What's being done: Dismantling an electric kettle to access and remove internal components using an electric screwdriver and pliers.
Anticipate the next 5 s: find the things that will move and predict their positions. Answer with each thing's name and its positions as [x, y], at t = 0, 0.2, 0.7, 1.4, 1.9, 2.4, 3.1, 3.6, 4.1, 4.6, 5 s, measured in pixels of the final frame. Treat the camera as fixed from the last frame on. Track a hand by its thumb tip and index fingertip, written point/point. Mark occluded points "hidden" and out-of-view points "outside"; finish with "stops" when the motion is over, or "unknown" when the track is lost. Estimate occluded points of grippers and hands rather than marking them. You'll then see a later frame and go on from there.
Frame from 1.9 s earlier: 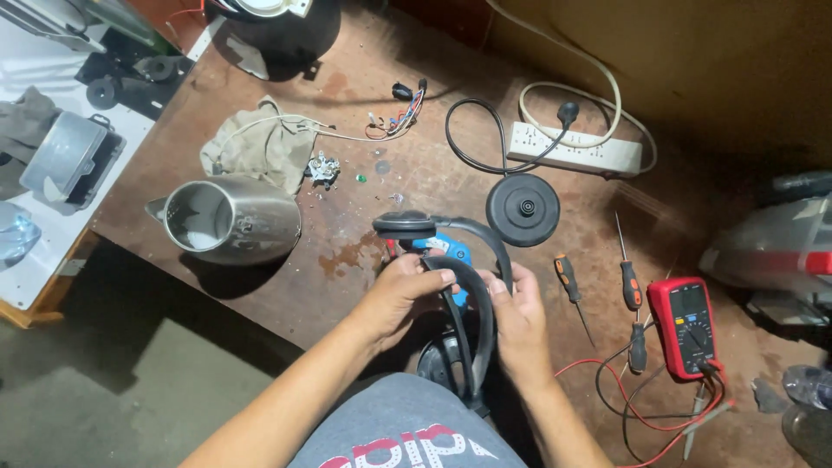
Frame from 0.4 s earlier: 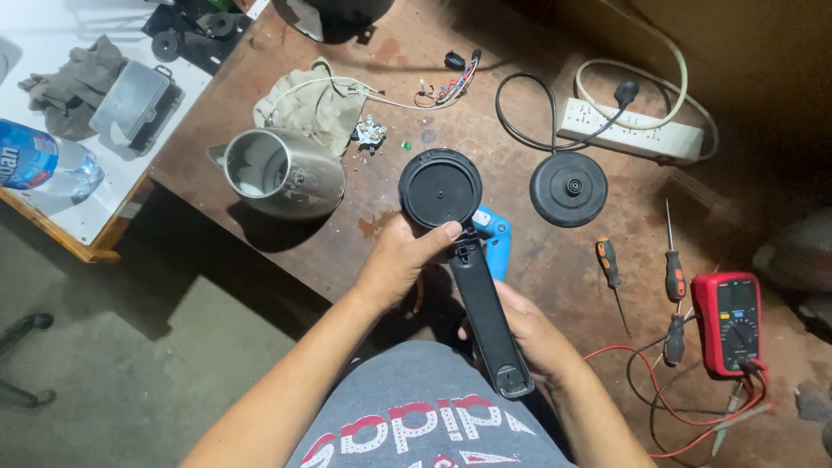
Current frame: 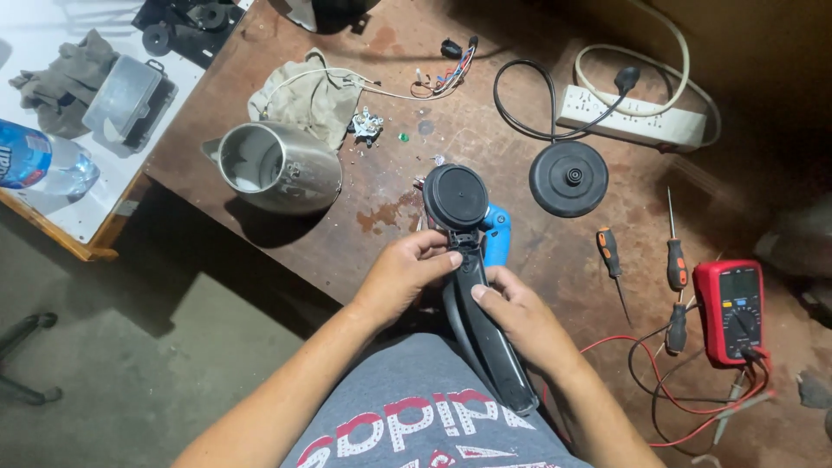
black kettle handle with hinged lid: [473, 276] [473, 282] [477, 280] [470, 226] [476, 218] [474, 206] [484, 238] [489, 231] [492, 230] [466, 198] [438, 201]
left hand: [458, 256]/[453, 243] [471, 276]/[459, 251] [472, 266]/[469, 234] [471, 238]/[455, 221] [472, 225]/[446, 200] [476, 215]/[437, 202] [488, 256]/[475, 224] [483, 236]/[483, 219] [478, 234]/[486, 217] [453, 176]/[451, 166] [378, 157]/[424, 192]
right hand: [474, 288]/[469, 278] [468, 282]/[465, 267] [471, 266]/[459, 257] [491, 248]/[480, 238] [508, 241]/[468, 245] [493, 255]/[500, 229] [493, 258]/[464, 254] [495, 248]/[471, 265] [503, 241]/[478, 266] [483, 251]/[480, 213] [460, 300]/[477, 288]

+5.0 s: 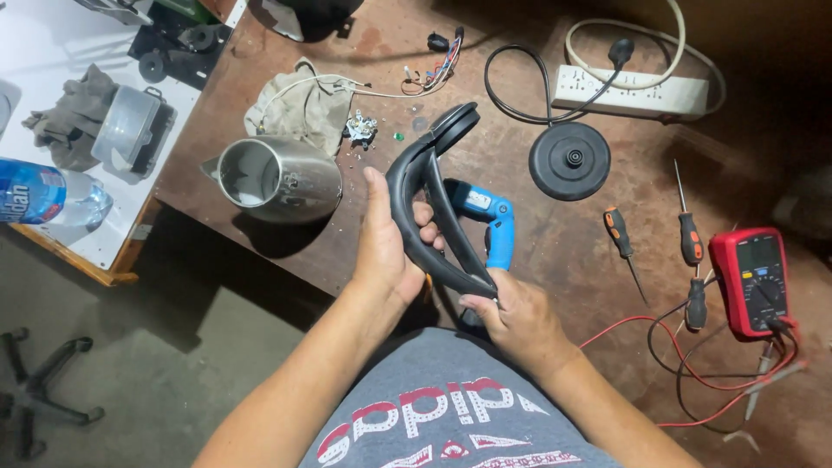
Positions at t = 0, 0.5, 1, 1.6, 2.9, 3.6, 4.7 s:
black kettle handle with hinged lid: [432, 202] [435, 211] [477, 213] [501, 234] [511, 249] [452, 243] [356, 174]
left hand: [366, 166]/[415, 195] [397, 192]/[436, 203] [475, 274]/[469, 231] [488, 288]/[486, 268] [442, 334]/[437, 305] [374, 319]/[392, 304] [323, 202]/[349, 152]
right hand: [466, 298]/[481, 284] [457, 314]/[456, 260] [495, 243]/[485, 221] [498, 248]/[483, 236] [581, 234]/[518, 232] [513, 222]/[464, 247] [367, 177]/[410, 156]

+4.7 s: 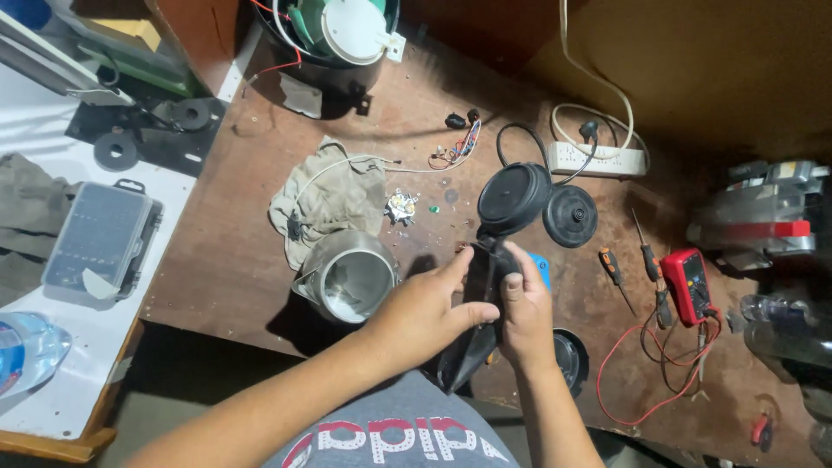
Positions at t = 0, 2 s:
black kettle handle with hinged lid: [486, 270] [469, 76]
left hand: [493, 309]/[471, 249] [254, 392]/[249, 367]
right hand: [512, 275]/[508, 241] [494, 96]/[507, 64]

